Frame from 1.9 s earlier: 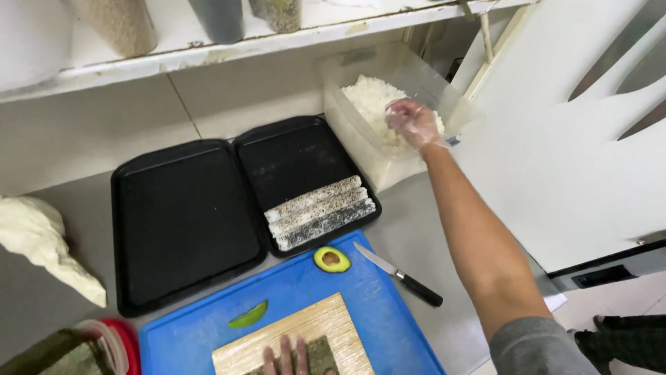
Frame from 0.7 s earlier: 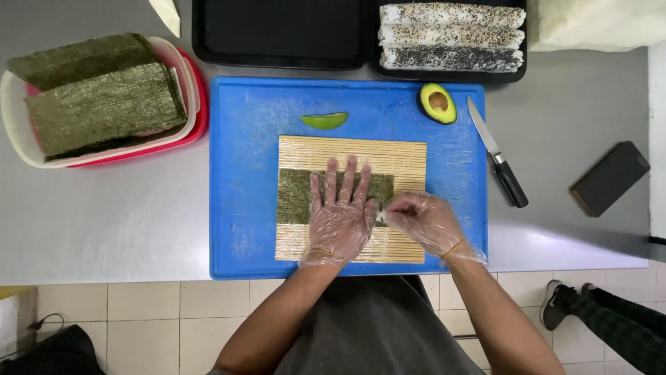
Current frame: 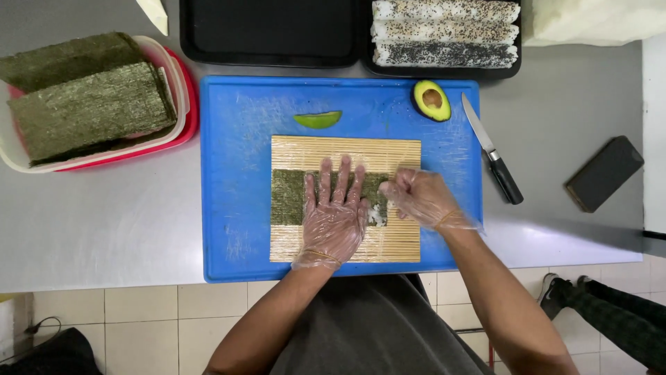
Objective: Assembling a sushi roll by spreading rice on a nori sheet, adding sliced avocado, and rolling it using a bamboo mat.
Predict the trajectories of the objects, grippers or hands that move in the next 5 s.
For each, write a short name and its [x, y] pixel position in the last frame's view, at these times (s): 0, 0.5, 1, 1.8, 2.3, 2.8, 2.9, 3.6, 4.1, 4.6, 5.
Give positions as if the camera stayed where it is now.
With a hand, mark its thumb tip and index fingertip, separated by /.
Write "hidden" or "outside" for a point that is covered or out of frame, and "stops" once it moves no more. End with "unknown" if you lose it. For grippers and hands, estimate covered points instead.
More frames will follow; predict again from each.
small nori piece: hidden hidden hidden hidden hidden hidden hidden [270, 162] [304, 162] [375, 177] [429, 195]
left hand: [366, 202]/[362, 166] [365, 202]/[363, 166] [365, 201]/[362, 165] [358, 200]/[361, 168] [335, 195]/[338, 171] [101, 163]/[96, 141] [71, 169]/[87, 163] [286, 193]/[273, 176] [296, 191]/[281, 171] [83, 152]/[85, 147] [271, 188]/[268, 168]
right hand: [383, 190]/[402, 199] [383, 182]/[401, 193] [378, 175]/[397, 183] [390, 220]/[388, 207] [355, 207]/[355, 197] [402, 191]/[413, 205] [399, 192]/[409, 205] [285, 181]/[273, 153] [320, 176]/[313, 170] [398, 176]/[401, 154] [439, 188]/[450, 184]

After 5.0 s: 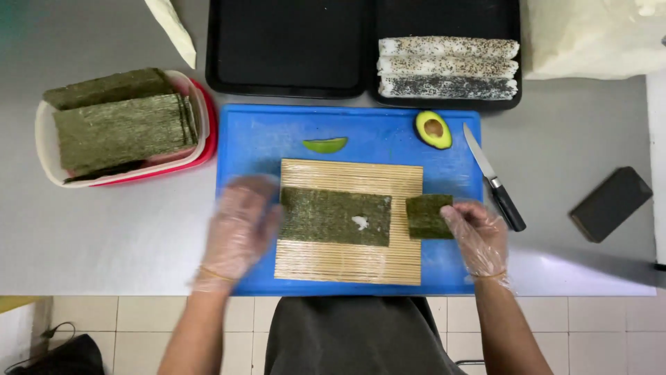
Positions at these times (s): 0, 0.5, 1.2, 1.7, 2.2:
small nori piece: [429, 217] [425, 223] [405, 220] stops
left hand: [276, 205]/[274, 187] [383, 240]/[382, 203] [394, 235]/[394, 199] [399, 245]/[396, 203] [400, 257]/[392, 211]
right hand: [439, 211]/[451, 207] [434, 232]/[441, 226] [416, 226]/[429, 223] [381, 226]/[391, 219] [381, 242]/[390, 222]

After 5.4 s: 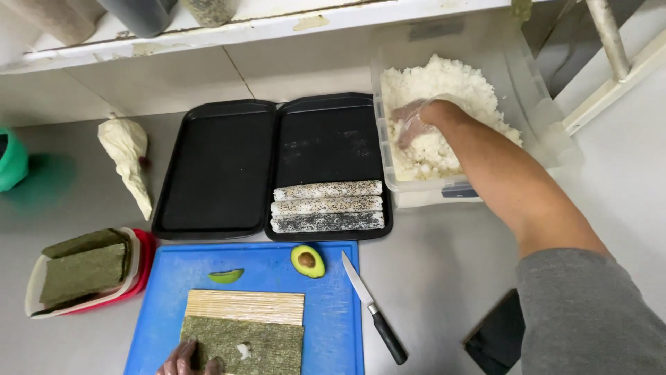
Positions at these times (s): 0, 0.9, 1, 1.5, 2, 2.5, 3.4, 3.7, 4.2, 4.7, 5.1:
handful of white rice: [412, 130] [424, 99] [405, 124] [205, 346] [210, 359] [227, 351] [221, 351] [206, 356] [203, 350] [218, 351] [220, 352]
left hand: [212, 360]/[191, 340] [213, 360]/[192, 337] [212, 362]/[191, 338] [212, 363]/[193, 344] [190, 363]/[194, 334] [200, 355]/[210, 340] [199, 331]/[194, 328] [187, 331]/[184, 330] [193, 317]/[189, 315] [217, 331]/[218, 335] [218, 334]/[218, 337]
right hand: [400, 149]/[392, 115] [446, 62]/[425, 65] [425, 92]/[408, 87] [188, 363]/[192, 332] [225, 373]/[223, 350] [251, 361]/[250, 354] [203, 332]/[208, 325] [176, 343]/[183, 331] [196, 345]/[201, 329] [221, 347]/[227, 334] [241, 357]/[246, 329]

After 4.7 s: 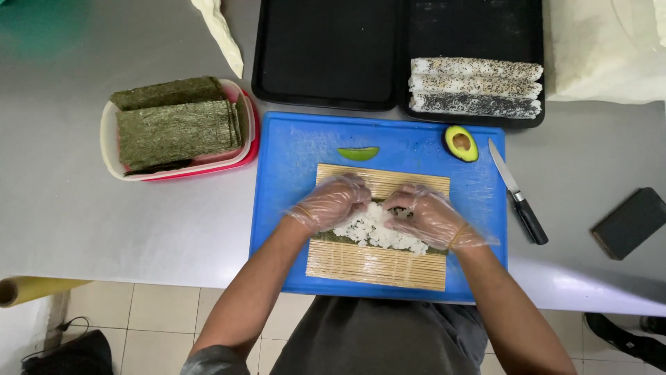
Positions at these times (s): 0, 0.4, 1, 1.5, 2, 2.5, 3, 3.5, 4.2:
handful of white rice: [373, 227] [383, 227] [387, 231] [388, 232] [373, 221] [373, 226] [392, 225] [388, 220] [379, 225]
left hand: [366, 208]/[365, 213] [385, 208]/[387, 212] [413, 213]/[409, 217] [439, 212]/[431, 218] [384, 257]/[385, 255] [344, 244]/[345, 233] [298, 209]/[307, 184] [303, 221]/[316, 181] [372, 244]/[349, 197]
right hand: [383, 222]/[382, 211] [405, 233]/[403, 207] [428, 228]/[431, 216] [439, 224]/[440, 220] [431, 222]/[431, 222] [400, 230]/[398, 225] [337, 230]/[331, 219] [325, 255]/[325, 219] [406, 237]/[402, 223]

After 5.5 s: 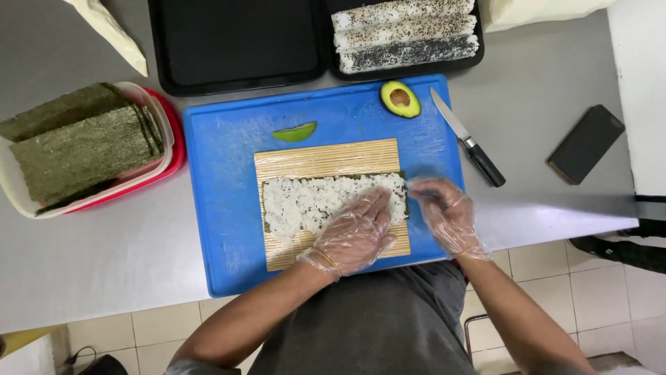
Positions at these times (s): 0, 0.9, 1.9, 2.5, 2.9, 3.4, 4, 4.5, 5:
handful of white rice: [331, 203] [340, 202] [346, 197] [344, 197] [342, 198] [341, 200] [341, 201] [336, 204] [336, 206]
left hand: [397, 242]/[394, 207] [354, 185]/[360, 148] [226, 225]/[242, 175] [323, 240]/[318, 223] [348, 233]/[343, 227] [356, 239]/[355, 233] [325, 238]/[332, 214] [374, 252]/[373, 222] [391, 244]/[397, 219]
right hand: [422, 205]/[411, 188] [391, 208]/[392, 171] [293, 267]/[277, 224] [342, 248]/[335, 221] [350, 224]/[344, 209] [370, 216]/[360, 209] [377, 207]/[374, 199] [390, 236]/[379, 219] [425, 213]/[418, 182]

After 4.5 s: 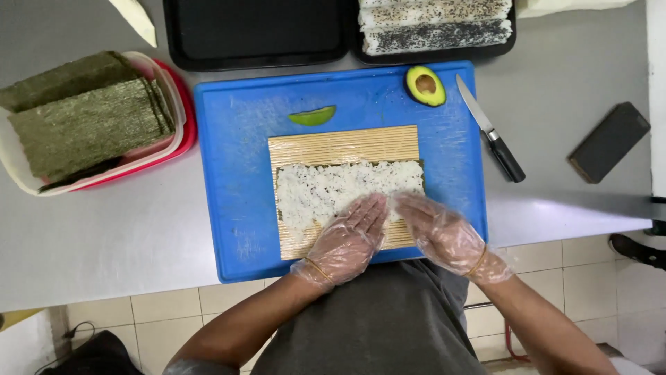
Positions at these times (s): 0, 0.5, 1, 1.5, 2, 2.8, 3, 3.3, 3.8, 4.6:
left hand: [390, 244]/[389, 214] [407, 237]/[413, 212] [424, 206]/[433, 180] [329, 193]/[295, 149] [245, 189]/[253, 144] [343, 183]/[343, 144] [341, 179]/[346, 146] [350, 165]/[347, 161] [361, 180]/[360, 175] [396, 251]/[397, 204]
right hand: [408, 229]/[397, 212] [443, 208]/[440, 175] [432, 191]/[437, 158] [399, 182]/[408, 144] [340, 241]/[335, 201] [363, 167]/[355, 166] [376, 159]/[370, 157] [359, 169]/[354, 166] [402, 203]/[394, 190] [388, 170]/[388, 156]

